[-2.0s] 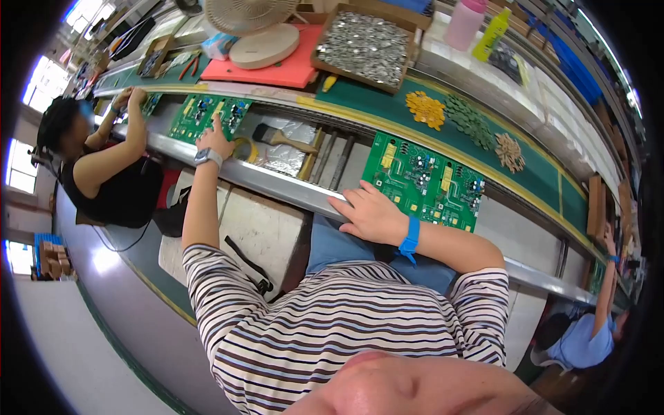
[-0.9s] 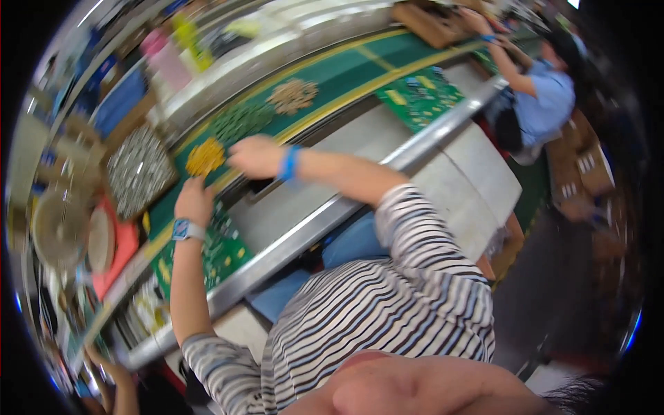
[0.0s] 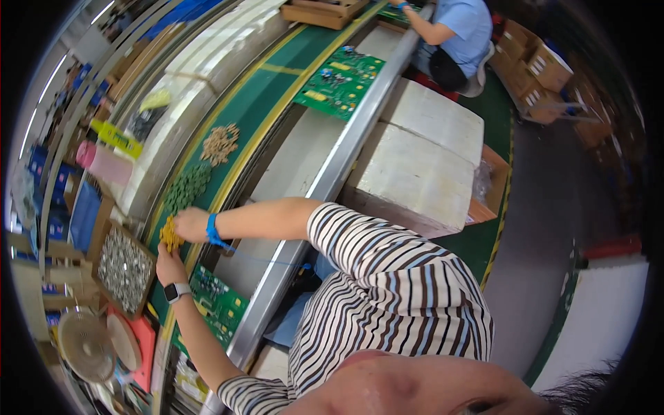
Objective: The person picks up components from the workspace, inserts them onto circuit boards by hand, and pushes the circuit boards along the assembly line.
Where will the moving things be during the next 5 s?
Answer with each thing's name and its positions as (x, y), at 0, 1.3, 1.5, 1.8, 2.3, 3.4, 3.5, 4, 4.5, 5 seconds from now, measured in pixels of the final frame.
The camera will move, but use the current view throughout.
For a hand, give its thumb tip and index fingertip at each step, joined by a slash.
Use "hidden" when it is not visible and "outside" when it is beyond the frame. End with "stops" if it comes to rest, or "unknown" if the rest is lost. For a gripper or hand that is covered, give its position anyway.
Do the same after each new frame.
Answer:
left hand: (173, 248)/(164, 244) (219, 374)/(217, 372) (218, 373)/(217, 371) (219, 373)/(217, 372) (220, 372)/(218, 371) (219, 370)/(202, 369) (221, 370)/(203, 369) (220, 369)/(202, 368) (218, 368)/(201, 368) (179, 349)/(169, 343)
right hand: (184, 235)/(185, 233) (185, 252)/(184, 249) (180, 253)/(179, 252) (189, 297)/(185, 299) (221, 335)/(221, 334) (235, 343)/(234, 341) (235, 343)/(234, 342) (237, 340)/(237, 341) (237, 338)/(237, 340) (151, 291)/(151, 292)

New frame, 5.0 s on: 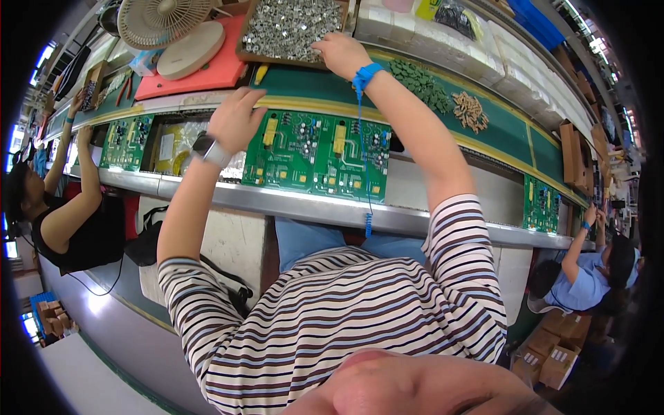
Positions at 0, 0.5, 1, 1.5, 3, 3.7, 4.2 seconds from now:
left hand: (263, 107)/(262, 90) (294, 41)/(294, 35) (296, 39)/(294, 36) (263, 148)/(261, 142) (445, 99)/(444, 97) (325, 110)/(326, 103) (331, 121)/(334, 116)
right hand: (322, 53)/(315, 53) (318, 60)/(318, 59) (334, 167)/(331, 161) (343, 169)/(339, 160) (457, 106)/(454, 102) (480, 115)/(479, 115) (478, 111)/(478, 111)

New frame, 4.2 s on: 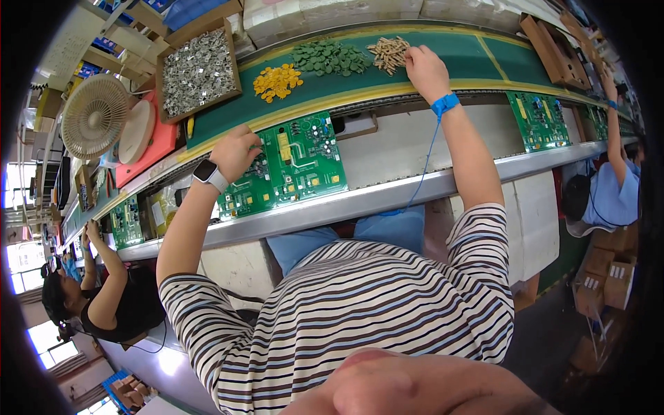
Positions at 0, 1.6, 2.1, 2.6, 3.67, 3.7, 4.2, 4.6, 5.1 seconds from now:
left hand: (256, 151)/(256, 145) (265, 146)/(265, 142) (268, 139)/(270, 130) (275, 138)/(275, 130) (311, 77)/(313, 70) (312, 77)/(313, 69) (318, 69)/(321, 65) (276, 108)/(274, 97) (221, 178)/(219, 170)
right hand: (409, 57)/(410, 58) (363, 105)/(359, 101) (344, 124)/(343, 119) (346, 127)/(346, 121) stops

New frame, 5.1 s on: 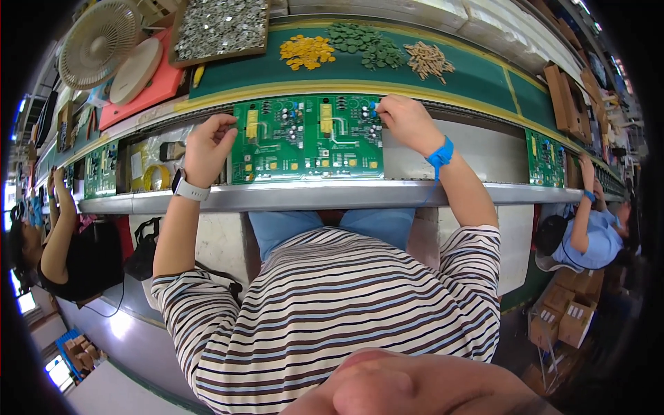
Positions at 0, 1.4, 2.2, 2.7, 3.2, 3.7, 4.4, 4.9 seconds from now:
green circuit board: (101, 171) (101, 171) (100, 169) (120, 166) (139, 161) (190, 159) (243, 169) (243, 169)
left hand: (234, 131)/(233, 121) (246, 156)/(249, 148) (117, 184)/(101, 172) (139, 180)/(118, 163) (168, 178)/(143, 158) (238, 189)/(215, 156) (305, 96)/(305, 89) (300, 65)/(302, 60)
right hand: (384, 113)/(381, 110) (377, 64)/(375, 58) (353, 138)/(350, 133) (349, 144)/(346, 142) (353, 148)/(349, 146) (344, 70)/(344, 67) (342, 66)/(341, 63) (318, 82)/(317, 74)

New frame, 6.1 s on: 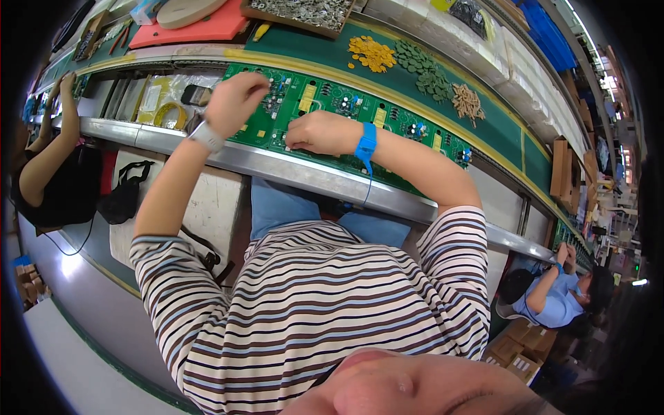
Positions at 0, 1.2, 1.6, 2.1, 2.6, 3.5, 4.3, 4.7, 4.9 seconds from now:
left hand: (264, 91)/(265, 83) (221, 128)/(214, 130) (222, 128)/(216, 129) (225, 128)/(220, 128) (254, 99)/(249, 91) (238, 103)/(239, 93) (239, 103)/(236, 96) (242, 106)/(240, 100) (243, 106)/(241, 100)
right hand: (294, 150)/(294, 147) (331, 133)/(320, 119) (431, 82)/(436, 74) (434, 79)/(438, 77) (422, 63)/(423, 61) (423, 81)/(423, 82) (340, 116)/(334, 107) (327, 122)/(324, 114) (326, 124)/(325, 117)

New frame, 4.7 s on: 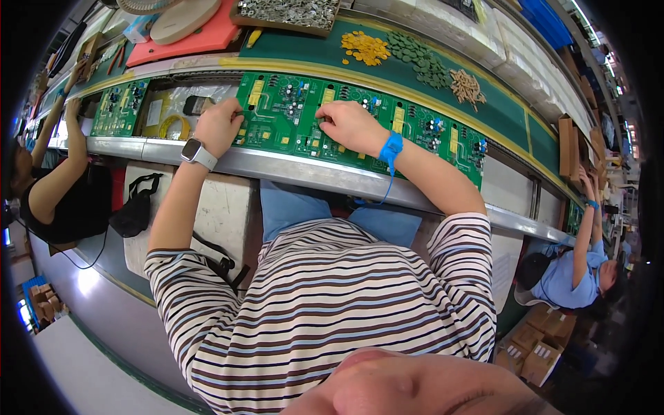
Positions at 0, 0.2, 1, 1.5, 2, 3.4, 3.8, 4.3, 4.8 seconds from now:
left hand: (239, 116)/(237, 110) (241, 116)/(238, 110) (246, 112)/(243, 106) (305, 65)/(303, 60) (302, 3)/(302, 3) (266, 66)/(269, 58) (248, 122)/(250, 115) (258, 122)/(260, 116) (248, 114)/(245, 104)
right hand: (323, 124)/(320, 116) (323, 126)/(321, 119) (321, 128)/(328, 124) (420, 69)/(418, 68) (353, 28)/(353, 29) (337, 134)/(338, 127) (338, 137)/(339, 132) (377, 115)/(376, 103) (473, 98)/(472, 95)

